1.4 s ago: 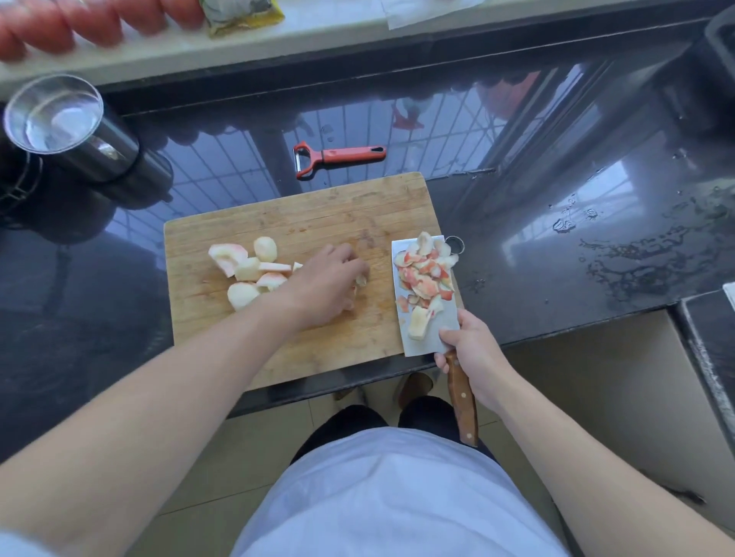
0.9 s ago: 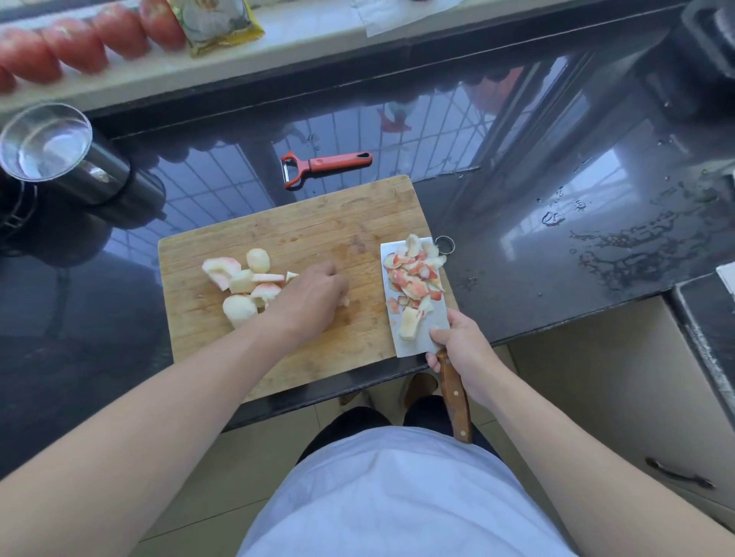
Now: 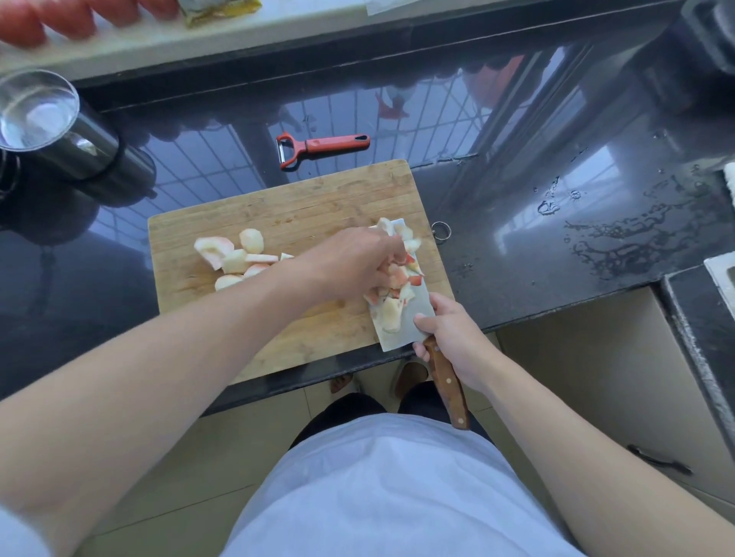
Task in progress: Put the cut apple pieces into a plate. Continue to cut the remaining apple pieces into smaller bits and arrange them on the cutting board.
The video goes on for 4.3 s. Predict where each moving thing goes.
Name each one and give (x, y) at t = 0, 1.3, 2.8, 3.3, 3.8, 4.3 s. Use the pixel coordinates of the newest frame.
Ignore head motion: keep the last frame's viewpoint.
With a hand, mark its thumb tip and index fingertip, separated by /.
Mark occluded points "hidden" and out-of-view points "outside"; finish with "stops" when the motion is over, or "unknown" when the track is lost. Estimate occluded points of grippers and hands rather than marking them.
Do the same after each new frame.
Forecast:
cleaver with wooden handle: (407, 316) outside outside outside outside outside
pile of apple peels and scraps: (399, 279) outside outside outside outside outside
left hand: (388, 273)/(400, 258) outside outside outside outside outside
right hand: (418, 317)/(403, 305) outside outside outside outside outside

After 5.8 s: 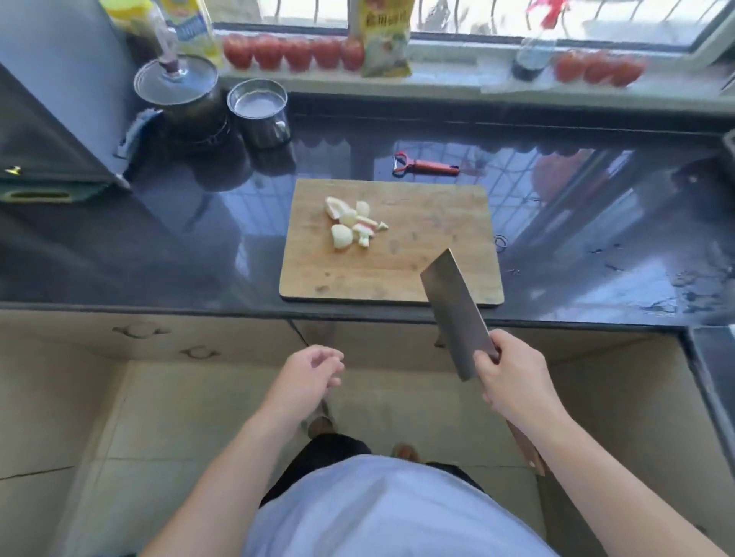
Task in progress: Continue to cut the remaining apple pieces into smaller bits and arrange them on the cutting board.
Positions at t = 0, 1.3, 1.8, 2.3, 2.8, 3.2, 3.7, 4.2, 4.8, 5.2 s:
cleaver with wooden handle: (463, 325) (481, 202) (470, 202) (437, 224) (420, 246) (424, 253) (432, 259) (436, 248) (423, 251) (438, 249)
thin peeled apple wedge: (367, 222) hidden (425, 214) (423, 243) (426, 245) (427, 238) (427, 240) (425, 244) stops
left hand: (334, 361)/(344, 361) (394, 215)/(407, 208) (422, 232)/(411, 240) (413, 252)/(418, 266) (414, 258)/(419, 265) (415, 257)/(422, 255) (419, 250)/(423, 247) (416, 253)/(424, 251) (416, 252)/(419, 256) (412, 259)/(420, 259)
right hand: (485, 356)/(487, 363) (501, 225)/(507, 230) (489, 226)/(496, 229) (466, 250)/(469, 248) (468, 285)/(461, 258) (472, 288)/(464, 275) (485, 309)/(478, 284) (481, 297)/(480, 273) (457, 267)/(457, 268) (476, 287)/(480, 266)

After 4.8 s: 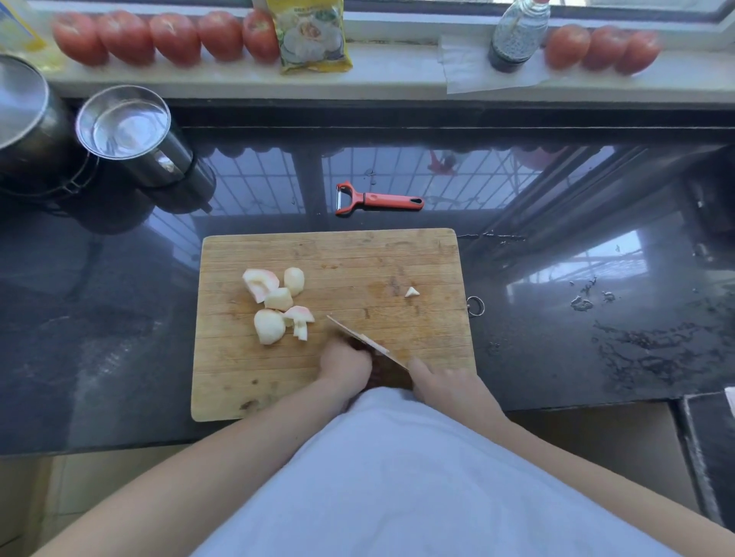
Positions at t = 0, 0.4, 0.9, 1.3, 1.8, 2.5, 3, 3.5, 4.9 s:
cleaver with wooden handle: (376, 350) (393, 357) (384, 359) (409, 339) (404, 317) (456, 338) (420, 353) (410, 355) (420, 313)
thin peeled apple wedge: (374, 345) (375, 350) (378, 345) (390, 337) (400, 309) (413, 301) (408, 305) stops
left hand: (367, 347)/(371, 352) (363, 357)/(371, 366) (368, 347)/(375, 351) (375, 342)/(380, 357) (309, 331)/(318, 335) (418, 323)/(416, 322) (298, 283)/(310, 276) (370, 315)/(369, 309) (309, 308)/(308, 301)
right hand: (419, 375)/(419, 374) (443, 411)/(448, 396) (433, 395)/(436, 391) (449, 394)/(456, 391) (470, 362)/(464, 352) (487, 347)/(457, 337) (483, 377)/(448, 352) (471, 362)/(439, 353) (464, 356)/(444, 326)

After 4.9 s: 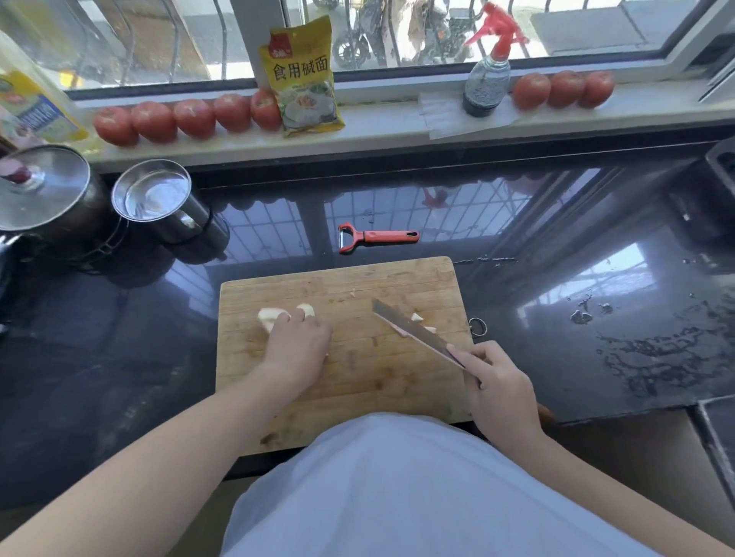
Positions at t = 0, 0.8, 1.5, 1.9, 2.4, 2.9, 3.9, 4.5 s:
cleaver with wooden handle: (424, 336) (447, 329) (432, 332) (433, 329) (427, 336) (424, 338) (381, 370) (389, 375)
pinkish peeled apple wedge: (314, 346) (314, 346) (314, 346) (328, 348) (345, 350) (362, 352) (375, 365) (375, 365)
left hand: (320, 341)/(319, 334) (342, 290)/(351, 291) (301, 273)/(303, 273) (335, 329)/(335, 318) (325, 330)/(330, 321) (362, 352)/(362, 371) (373, 370)/(384, 388) (371, 374)/(388, 391)
right hand: (470, 375)/(448, 347) (484, 372)/(461, 341) (468, 375)/(446, 347) (463, 372)/(443, 347) (459, 375)/(439, 354) (456, 380)/(434, 362) (430, 415)/(430, 402) (461, 449)/(449, 424)

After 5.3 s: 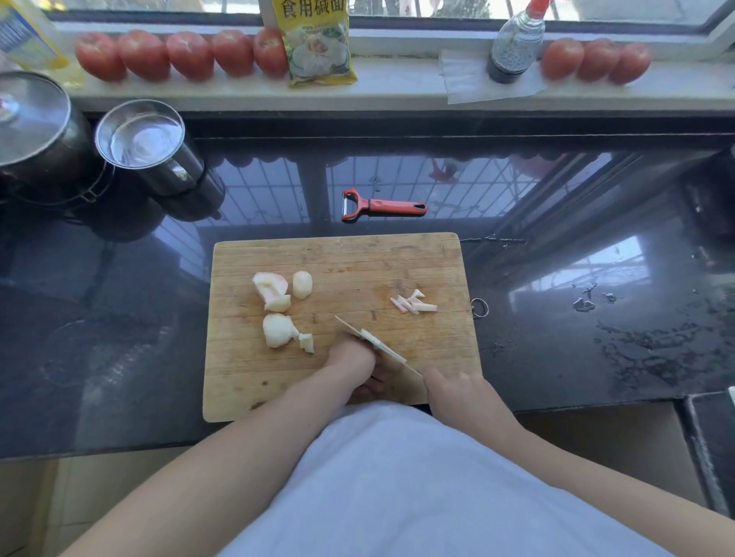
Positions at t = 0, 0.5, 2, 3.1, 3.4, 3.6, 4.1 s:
cleaver with wooden handle: (384, 349) (388, 346) (391, 351) (397, 361) (366, 335) (394, 325) (415, 313)
pinkish peeled apple wedge: (373, 341) (372, 340) (375, 338) (378, 335) (379, 335) (385, 329) (406, 297)
left hand: (367, 347)/(383, 370) (363, 348)/(379, 365) (363, 350)/(380, 366) (363, 347)/(379, 362) (362, 348)/(377, 365) (358, 345)/(370, 358) (319, 334)/(331, 337)
right hand: (419, 391)/(424, 376) (428, 385)/(431, 383) (425, 384)/(442, 388) (444, 394)/(444, 396) (410, 368)/(413, 368) (436, 365)/(436, 374) (455, 337)/(461, 349)

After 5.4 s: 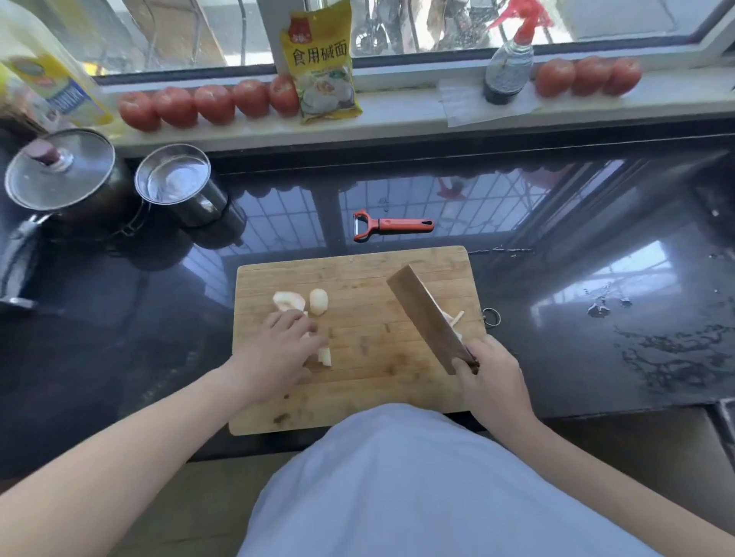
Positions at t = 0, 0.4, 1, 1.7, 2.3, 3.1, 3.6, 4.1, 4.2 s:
cleaver with wooden handle: (436, 326) (420, 331) (418, 339) (421, 348) (418, 353) (423, 361) (406, 359) (423, 331) (412, 340)
small pale apple piece: (325, 356) (350, 359) (358, 364) (391, 351) (400, 350) (403, 343) (402, 340) (433, 321) (427, 323)
small apple sliver: hidden hidden hidden (335, 345) (335, 345) (335, 345) (335, 345) (345, 344) (367, 354)
left hand: (308, 369)/(322, 344) (345, 339)/(349, 345) (352, 362)/(354, 362) (385, 355)/(385, 360) (399, 353)/(403, 361) (392, 357)/(402, 361) (373, 355)/(382, 372) (334, 346)/(341, 349) (357, 354)/(366, 359)
right hand: (462, 363)/(466, 369) (451, 367)/(458, 378) (452, 372)/(464, 386) (455, 379)/(461, 390) (463, 400)/(460, 392) (470, 405)/(473, 402) (441, 391)/(451, 391) (459, 357)/(464, 361) (449, 367)/(456, 373)

